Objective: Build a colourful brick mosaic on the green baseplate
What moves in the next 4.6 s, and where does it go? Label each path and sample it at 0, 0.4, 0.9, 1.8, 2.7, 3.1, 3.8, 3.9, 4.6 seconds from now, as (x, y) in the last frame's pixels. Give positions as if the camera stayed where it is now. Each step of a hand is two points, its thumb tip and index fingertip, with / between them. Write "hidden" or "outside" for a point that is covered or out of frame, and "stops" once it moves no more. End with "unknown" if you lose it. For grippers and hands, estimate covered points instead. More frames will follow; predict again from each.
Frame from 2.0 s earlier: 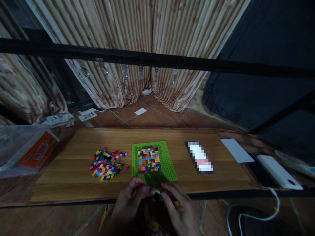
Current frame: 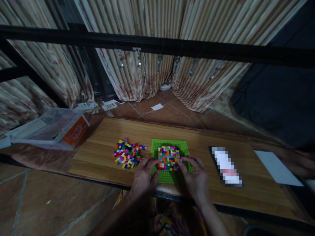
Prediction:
small red brick: hidden hidden hidden hidden (161, 171) (165, 177) (172, 156) (171, 156) hidden
left hand: (157, 170)/(160, 162) (163, 166)/(167, 156) (169, 166)/(172, 158) (166, 170)/(170, 160) (159, 174)/(162, 175) (165, 181)/(165, 179) (165, 166)/(169, 162) (166, 166)/(169, 159) (169, 165)/(171, 159)
right hand: (181, 161)/(181, 158) (174, 157)/(176, 155) (180, 155)/(182, 151) (176, 154)/(178, 150) (179, 173)/(177, 168) (169, 181)/(164, 177) (175, 158)/(172, 157) (174, 157)/(171, 156) (173, 155)/(173, 153)

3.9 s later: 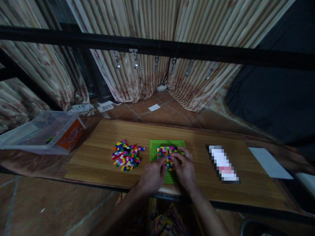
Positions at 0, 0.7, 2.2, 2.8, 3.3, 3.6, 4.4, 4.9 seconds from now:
left hand: (165, 166)/(168, 159) (168, 166)/(170, 159) (158, 162)/(160, 162) (171, 157)/(171, 158) (168, 157)/(169, 158) (167, 158)/(169, 159) (146, 155)/(148, 152) (141, 151)/(143, 150)
right hand: (173, 157)/(170, 156) (172, 155)/(171, 153) (180, 163)/(178, 160) (181, 161)/(178, 158) (173, 155)/(174, 150) (172, 155)/(173, 150) (176, 157)/(177, 154) (177, 160)/(177, 157)

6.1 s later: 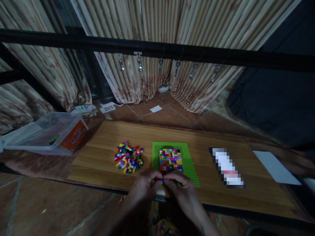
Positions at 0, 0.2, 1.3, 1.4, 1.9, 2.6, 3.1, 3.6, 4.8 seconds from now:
small blue brick: (162, 180) (162, 175) (156, 171) (155, 172) (155, 172) (155, 171) (164, 160) (166, 156) hidden
left hand: (160, 181)/(162, 183) (161, 176)/(163, 177) (155, 174)/(157, 173) (154, 173)/(157, 173) (154, 173)/(157, 173) (154, 173)/(158, 170) (162, 162)/(165, 160) (165, 160)/(169, 159) (164, 158)/(164, 151)
right hand: (165, 180)/(162, 182) (164, 174)/(162, 175) (174, 161)/(173, 160) (172, 160)/(171, 159) (171, 159)/(169, 159) (171, 166)/(168, 159) (176, 166)/(174, 157) (182, 165)/(181, 159) (172, 158)/(177, 148)

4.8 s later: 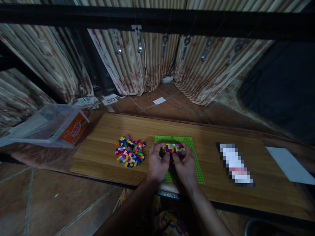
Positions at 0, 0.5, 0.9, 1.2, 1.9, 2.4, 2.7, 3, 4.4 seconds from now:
small dark brick: hidden hidden hidden hidden hidden hidden hidden (163, 165) (172, 156)
left hand: (166, 153)/(166, 145) (167, 153)/(167, 146) (167, 153)/(168, 146) (166, 155)/(166, 146) (131, 150)/(133, 146) (132, 148)/(134, 147) (132, 147)/(135, 145) (161, 167)/(165, 166) (168, 154)/(169, 145)
right hand: (175, 153)/(181, 143) (174, 152)/(181, 143) (174, 153)/(183, 142) (174, 152)/(182, 141) (181, 166)/(184, 158) (184, 169)/(183, 163) (189, 171)/(188, 164) (185, 172)/(182, 165) (176, 156)/(175, 155)

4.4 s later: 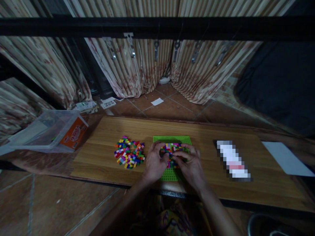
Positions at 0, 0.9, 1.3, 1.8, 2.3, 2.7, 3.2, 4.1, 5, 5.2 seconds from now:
small orange brick: hidden hidden hidden hidden hidden hidden (163, 161) (175, 158) hidden hidden
left hand: (166, 154)/(167, 145) (169, 154)/(167, 145) (168, 154)/(167, 145) (138, 156)/(139, 149) (126, 150)/(127, 147) (126, 149)/(127, 147) (161, 165)/(165, 160) (169, 163)/(171, 156) (168, 156)/(165, 145) (169, 156)/(165, 144)
right hand: (174, 155)/(173, 155) (175, 155)/(175, 151) (174, 155)/(175, 151) (199, 161)/(198, 158) (195, 167)/(195, 164) (195, 167)/(194, 164) (199, 166)/(196, 162) (182, 164)/(178, 159) (175, 158)/(171, 157) (175, 158)/(171, 155)

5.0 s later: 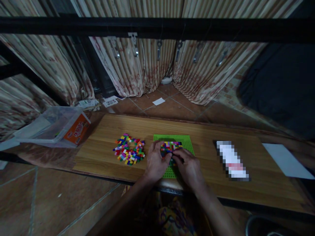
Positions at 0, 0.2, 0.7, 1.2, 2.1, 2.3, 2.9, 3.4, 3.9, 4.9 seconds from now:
small green brick: hidden hidden hidden hidden hidden hidden (143, 153) (149, 148) (158, 149) (167, 151)
left hand: (168, 154)/(165, 143) (169, 154)/(165, 142) (169, 154)/(164, 142) (169, 154)/(164, 142) (126, 164)/(129, 156) (131, 159)/(133, 153) (138, 153)/(142, 150) (147, 151)/(150, 149) (155, 152)/(159, 151) (166, 155)/(170, 152)
right hand: (175, 156)/(171, 155) (174, 156)/(171, 153) (178, 154)/(179, 149) (177, 154)/(180, 148) (198, 165)/(197, 161) (196, 166)/(196, 162) stops

